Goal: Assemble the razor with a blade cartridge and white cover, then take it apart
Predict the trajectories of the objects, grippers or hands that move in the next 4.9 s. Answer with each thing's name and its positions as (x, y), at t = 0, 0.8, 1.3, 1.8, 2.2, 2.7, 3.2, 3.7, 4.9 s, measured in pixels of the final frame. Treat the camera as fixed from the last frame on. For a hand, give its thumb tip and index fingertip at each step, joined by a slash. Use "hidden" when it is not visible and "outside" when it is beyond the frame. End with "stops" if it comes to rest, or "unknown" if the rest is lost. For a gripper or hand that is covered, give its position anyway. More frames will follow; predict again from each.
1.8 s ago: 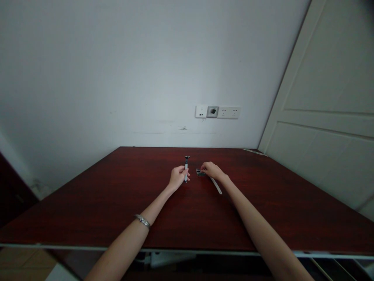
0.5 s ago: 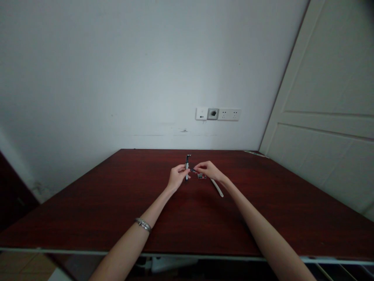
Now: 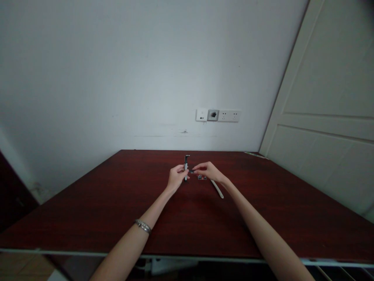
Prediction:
silver and black razor handle: (186, 167) (185, 167) (189, 172) (192, 174) (191, 173) (192, 174) stops
dark blade cartridge: (192, 172) (195, 163) (194, 161) (194, 161) (193, 162) (194, 162) (193, 163) stops
left hand: (189, 170)/(188, 168) (189, 170)/(186, 168) (195, 177)/(191, 177) (197, 180)/(191, 180) (196, 179)/(191, 180) (196, 180)/(191, 180) (197, 180)/(191, 181) (198, 181)/(191, 183) (196, 179)/(193, 183)
right hand: (194, 173)/(192, 171) (199, 165)/(196, 162) (200, 162)/(197, 159) (198, 163)/(196, 159) (198, 164)/(195, 160) (197, 164)/(194, 161) (197, 165)/(194, 162) (197, 165)/(194, 164) (196, 166)/(192, 166)

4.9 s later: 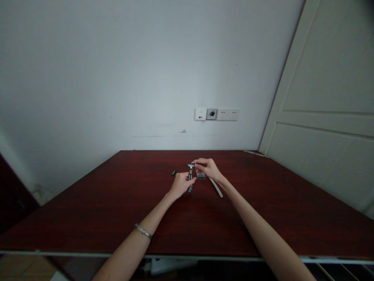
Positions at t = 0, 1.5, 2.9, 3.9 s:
silver and black razor handle: (191, 176) (182, 167) (190, 178) (188, 179)
dark blade cartridge: (191, 165) (181, 157) (189, 168) (185, 170)
left hand: (196, 178)/(192, 183) (186, 166)/(187, 165) (166, 159)/(168, 159) (169, 170)/(170, 170)
right hand: (195, 165)/(191, 165) (198, 161)/(196, 163) (189, 185)/(193, 187) (186, 185)/(191, 187)

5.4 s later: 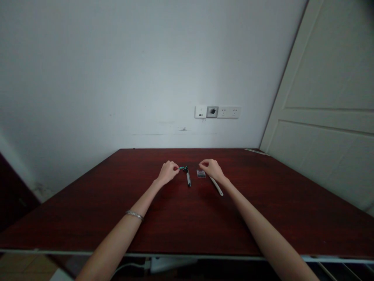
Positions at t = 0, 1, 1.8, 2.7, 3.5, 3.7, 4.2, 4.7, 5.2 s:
green-edged blade cartridge: (182, 168) (197, 168) (201, 171) (201, 172) (201, 172) (201, 173) (201, 172) (200, 173) (200, 176)
left hand: (179, 170)/(179, 170) (188, 174)/(188, 164) (189, 178)/(189, 169) (190, 177)/(189, 170) (190, 178)/(189, 172) (190, 176)/(190, 172) (188, 170)/(192, 171) (198, 177)/(199, 169) (199, 179)/(199, 170)
right hand: (200, 165)/(200, 166) (201, 169)/(200, 168) (205, 172)/(205, 172) (204, 173)/(203, 173) (204, 171)/(204, 171) (205, 170)/(204, 170) (203, 177)/(201, 168) (204, 174)/(201, 168) (202, 174)/(199, 175)

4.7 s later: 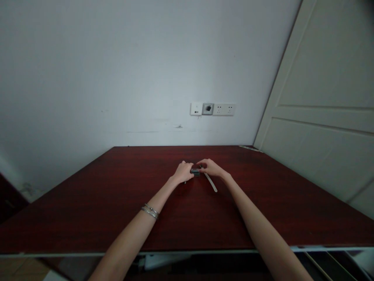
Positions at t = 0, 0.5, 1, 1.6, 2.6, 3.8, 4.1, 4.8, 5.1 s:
left hand: (193, 174)/(194, 167) (194, 176)/(194, 167) (193, 176)/(193, 165) (194, 176)/(194, 168) (191, 163)/(191, 166) (195, 178)/(192, 164) (196, 177)/(193, 165) (196, 177)/(194, 166) (191, 165)/(190, 159)
right hand: (199, 171)/(196, 166) (197, 171)/(194, 172) (196, 172)/(194, 173) (196, 170)/(195, 172) (195, 165)/(193, 163) (199, 169)/(198, 170) stops

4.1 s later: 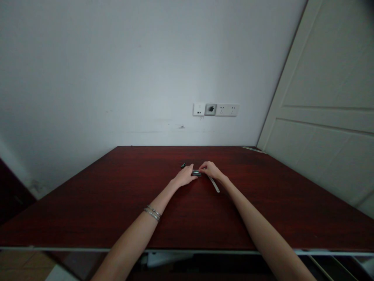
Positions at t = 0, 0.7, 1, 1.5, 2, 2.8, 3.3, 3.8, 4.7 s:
silver and black razor handle: (186, 177) (186, 177) (186, 177) (186, 177) (184, 174) (238, 166) (240, 169) (243, 171) (243, 171)
dark blade cartridge: (183, 165) (183, 165) (183, 165) (183, 165) (183, 166) (236, 159) (236, 163) hidden hidden
green-edged blade cartridge: (196, 173) (197, 173) (197, 174) (197, 174) (197, 174) (197, 174) (197, 173) (200, 171) (235, 160)
clear plastic cartridge case: (196, 174) (197, 174) (196, 174) (196, 174) (196, 174) (196, 174) (196, 172) (199, 170) (235, 159)
left hand: (198, 177)/(194, 165) (198, 177)/(195, 166) (192, 165)/(192, 160) (176, 155)/(178, 151) (167, 155)/(168, 152) (193, 174)/(192, 166) (194, 176)/(196, 168) (198, 175)/(198, 164) (207, 166)/(207, 161)
right hand: (200, 171)/(199, 171) (200, 170)/(199, 170) (200, 169)/(199, 169) (190, 171)/(192, 172) (184, 177)/(185, 174) (237, 168)/(242, 173) (239, 173)/(244, 177) (225, 169)/(226, 166) (238, 164)/(233, 157)

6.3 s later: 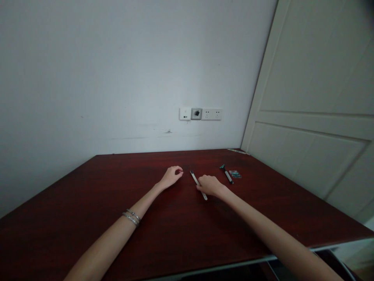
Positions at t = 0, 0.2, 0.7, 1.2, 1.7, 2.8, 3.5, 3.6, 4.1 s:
long white toothbrush: (198, 185) (198, 185) (220, 173) (247, 177) (247, 179) stops
left hand: (183, 172)/(183, 172) (181, 173)/(181, 172) (176, 172)/(177, 172) (171, 171)/(171, 172) (167, 172)/(168, 171) (161, 183)/(161, 179) (165, 186)/(164, 179) (165, 186)/(164, 179) unknown
right hand: (198, 186)/(201, 186) (197, 186)/(201, 187) (220, 174)/(223, 179) (244, 177)/(250, 182) (243, 176)/(250, 180) (174, 183)/(173, 174) (177, 183)/(178, 177) (178, 183)/(178, 178) (195, 169)/(196, 169)

